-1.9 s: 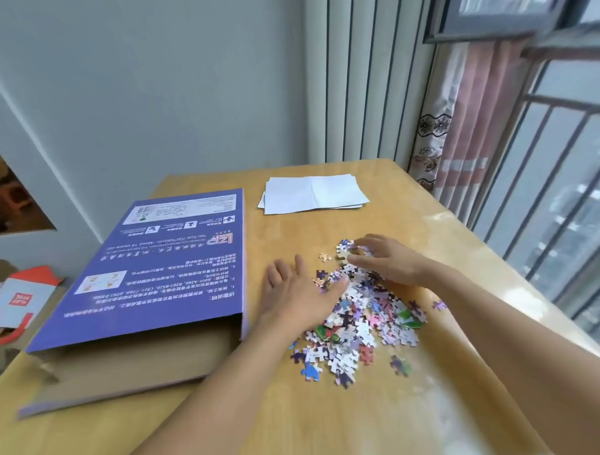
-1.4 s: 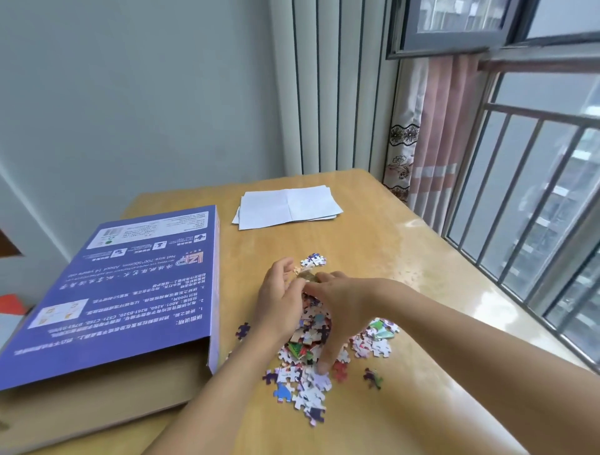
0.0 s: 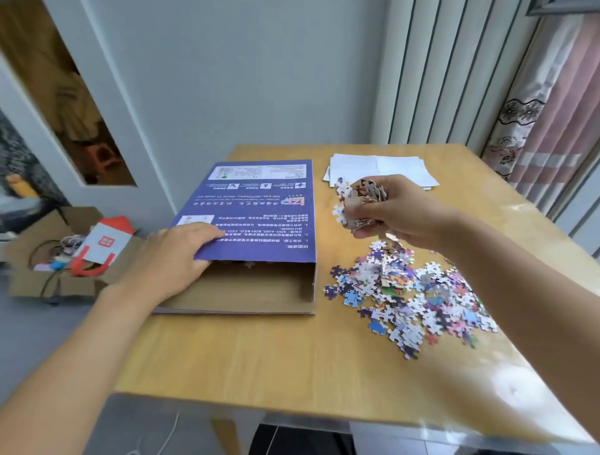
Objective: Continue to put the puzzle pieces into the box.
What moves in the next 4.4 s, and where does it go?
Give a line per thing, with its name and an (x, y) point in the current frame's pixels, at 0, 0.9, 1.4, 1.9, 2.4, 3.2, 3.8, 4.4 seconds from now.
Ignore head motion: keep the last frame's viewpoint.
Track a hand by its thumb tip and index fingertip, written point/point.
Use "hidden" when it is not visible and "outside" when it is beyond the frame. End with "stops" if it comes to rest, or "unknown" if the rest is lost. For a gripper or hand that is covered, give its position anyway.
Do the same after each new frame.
purple cardboard puzzle box: (253, 223) (243, 193) (258, 186) (262, 190) (260, 189) (262, 197) (262, 228) (270, 226)
pile of puzzle pieces: (408, 296) (408, 296) (408, 296) (408, 296) (408, 296) (408, 296) (408, 296) (423, 291)
handful of puzzle pieces: (359, 202) (274, 201) (275, 193) (273, 201) (256, 209) (257, 275) stops
left hand: (204, 261)/(220, 233) (242, 165)/(253, 161) (241, 163)/(251, 160) (245, 174)/(252, 166) (247, 180)/(254, 174) (248, 189)/(255, 180) (209, 261)/(235, 242) (476, 360)/(396, 252)
right hand: (347, 215)/(349, 211) (279, 191)/(255, 177) (306, 197)/(282, 171) (309, 197)/(310, 189) (277, 213)/(258, 228) (301, 219)/(312, 235) (406, 236)/(402, 219) (448, 349)/(448, 253)

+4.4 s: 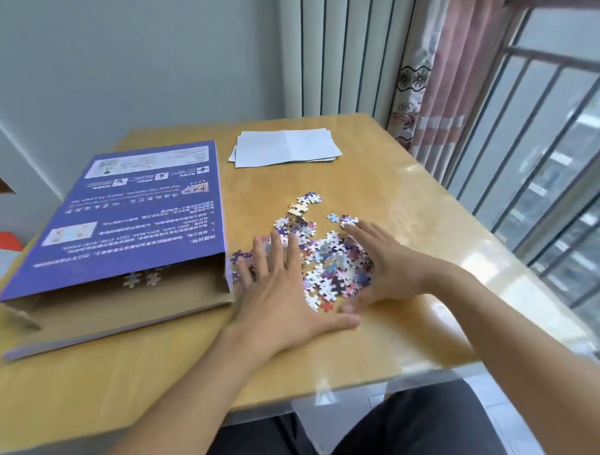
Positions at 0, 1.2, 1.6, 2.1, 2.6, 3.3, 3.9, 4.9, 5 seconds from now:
purple cardboard puzzle box: (136, 220) (136, 220) (136, 220) (136, 220) (130, 224) (114, 189) (107, 178) (128, 177) (128, 176)
pile of puzzle pieces: (319, 263) (304, 248) (308, 253) (312, 267) (257, 266) stops
handful of puzzle pieces: hidden hidden hidden (340, 237) (285, 189) (105, 104) (129, 161) (130, 179) (134, 179)
left hand: (362, 319)/(291, 228) (312, 248)/(288, 232) (299, 248)/(301, 232) (294, 244)/(300, 243) (130, 288)/(124, 228) (101, 154)/(109, 149) (89, 134)/(103, 135) (92, 143)/(103, 141) (93, 145)/(102, 144)
right hand: (344, 313)/(344, 221) (309, 275)/(318, 246) (315, 270)/(323, 247) (318, 244)/(333, 236) (266, 187)/(276, 196) (60, 89)/(96, 101) (88, 169)/(84, 151) (167, 169)/(166, 155) (161, 159)/(173, 153)

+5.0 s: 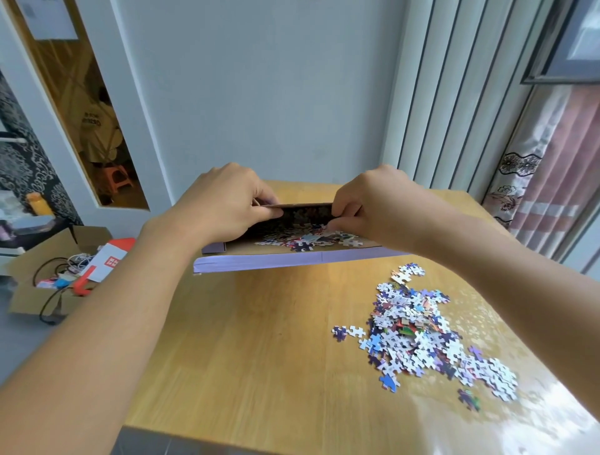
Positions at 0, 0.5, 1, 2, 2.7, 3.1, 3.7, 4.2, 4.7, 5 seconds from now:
purple cardboard puzzle box: (295, 233) (297, 235) (290, 239) (282, 187) (268, 214) (267, 256) stops
pile of puzzle pieces: (414, 336) (414, 336) (414, 336) (414, 336) (414, 336) (414, 336) (429, 332) (447, 340) (432, 343) (428, 336)
handful of puzzle pieces: (305, 237) (302, 246) (280, 256) hidden hidden hidden hidden hidden hidden hidden
left hand: (281, 208)/(284, 206) (282, 219)/(286, 212) (281, 227)/(285, 218) (260, 158)/(256, 164) (243, 203)/(261, 175) (226, 283)/(257, 271) (432, 354)/(389, 296) (448, 359)/(387, 290) (400, 322)/(384, 295) (313, 306)/(328, 294)
right hand: (328, 226)/(337, 222) (338, 241)/(322, 247) (320, 276)/(293, 278) (354, 173)/(361, 172) (316, 224)/(325, 227) (298, 328)/(307, 330) (394, 263)/(395, 257) (431, 348)/(413, 290) (422, 364)/(427, 293) (356, 338)/(342, 313)

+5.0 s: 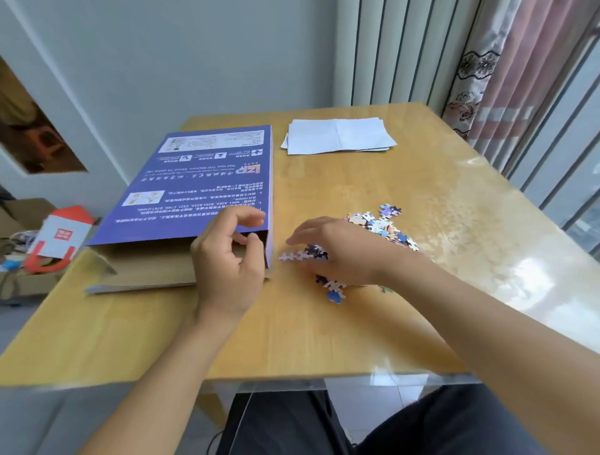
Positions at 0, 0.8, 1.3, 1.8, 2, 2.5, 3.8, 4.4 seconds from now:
purple cardboard puzzle box: (195, 195) (195, 195) (195, 195) (195, 195) (195, 195) (195, 195) (195, 195) (215, 172)
pile of puzzle pieces: (361, 244) (360, 267) (351, 258) (363, 252) stops
handful of puzzle pieces: hidden hidden hidden hidden hidden hidden (358, 194) (279, 110)
left hand: (246, 235)/(259, 219) (315, 271)/(306, 248) (347, 278)/(335, 243) (359, 319)/(338, 240) (348, 305)/(332, 238) (350, 299)/(337, 237) (240, 239)/(240, 191) (192, 164)/(200, 158)
right hand: (301, 261)/(287, 240) (329, 266)/(310, 251) (347, 295)/(329, 239) (388, 291)/(372, 209) (390, 293)/(375, 217) (371, 285)/(345, 226) (346, 209)/(352, 201) (264, 130)/(285, 124)

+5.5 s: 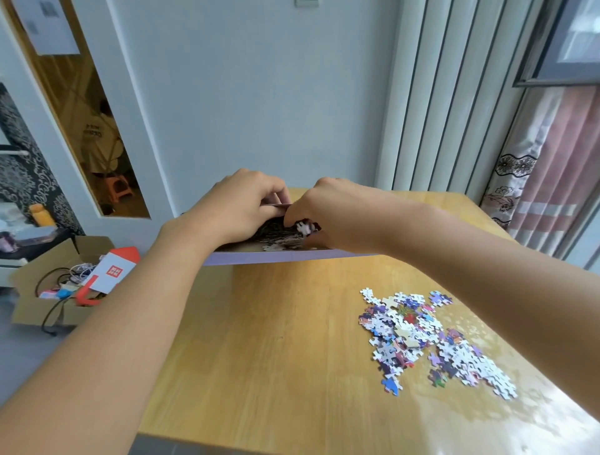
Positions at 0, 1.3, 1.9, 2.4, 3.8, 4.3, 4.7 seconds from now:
purple cardboard puzzle box: (281, 233) (283, 239) (283, 244) (280, 271) stops
handful of puzzle pieces: (302, 230) (294, 250) (308, 257) hidden hidden hidden hidden
handful of puzzle pieces: hidden hidden hidden hidden (400, 318) (411, 299) (406, 275)
left hand: (283, 208)/(289, 208) (286, 220)/(292, 219) (261, 232)/(283, 231) (283, 317)/(302, 292) (392, 281)/(392, 273) (394, 278)/(399, 271) (304, 308)/(318, 264)
right hand: (306, 234)/(288, 228) (321, 237)/(291, 252) (323, 239)/(295, 248) (419, 286)/(421, 272) (399, 332)/(391, 309) (405, 321)/(408, 307) (400, 289)/(402, 274)

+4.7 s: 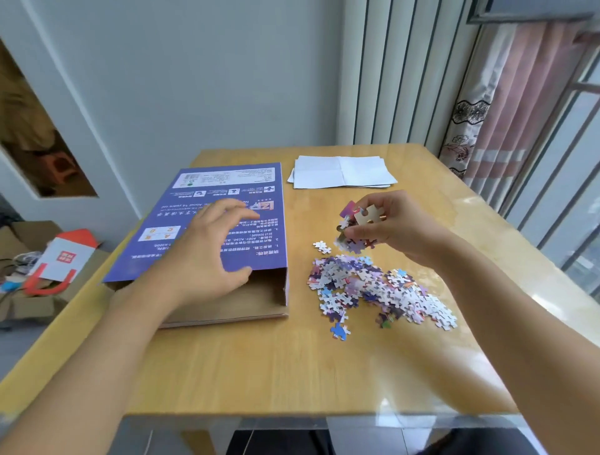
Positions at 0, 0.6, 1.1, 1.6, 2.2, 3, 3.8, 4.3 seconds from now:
purple cardboard puzzle box: (216, 233) (194, 194) (202, 191) (209, 201) (220, 227) (219, 232) stops
pile of puzzle pieces: (366, 289) (366, 289) (366, 289) (366, 289) (366, 289) (384, 294) (355, 299) (353, 287)
handful of puzzle pieces: (358, 225) (235, 178) (232, 198) (214, 220) (242, 277) stops
left hand: (248, 267)/(259, 220) (192, 168)/(198, 165) (190, 172)/(196, 169) (197, 186)/(203, 180) (187, 270)/(207, 241) (396, 332)/(343, 256) (328, 248)/(345, 246) (336, 245)/(348, 244)
right hand: (345, 237)/(349, 223) (208, 182)/(204, 171) (242, 179)/(217, 180) (205, 221)/(223, 224) (326, 256)/(315, 239) (425, 339)/(433, 291) (338, 343)/(337, 264) (355, 284)/(354, 268)

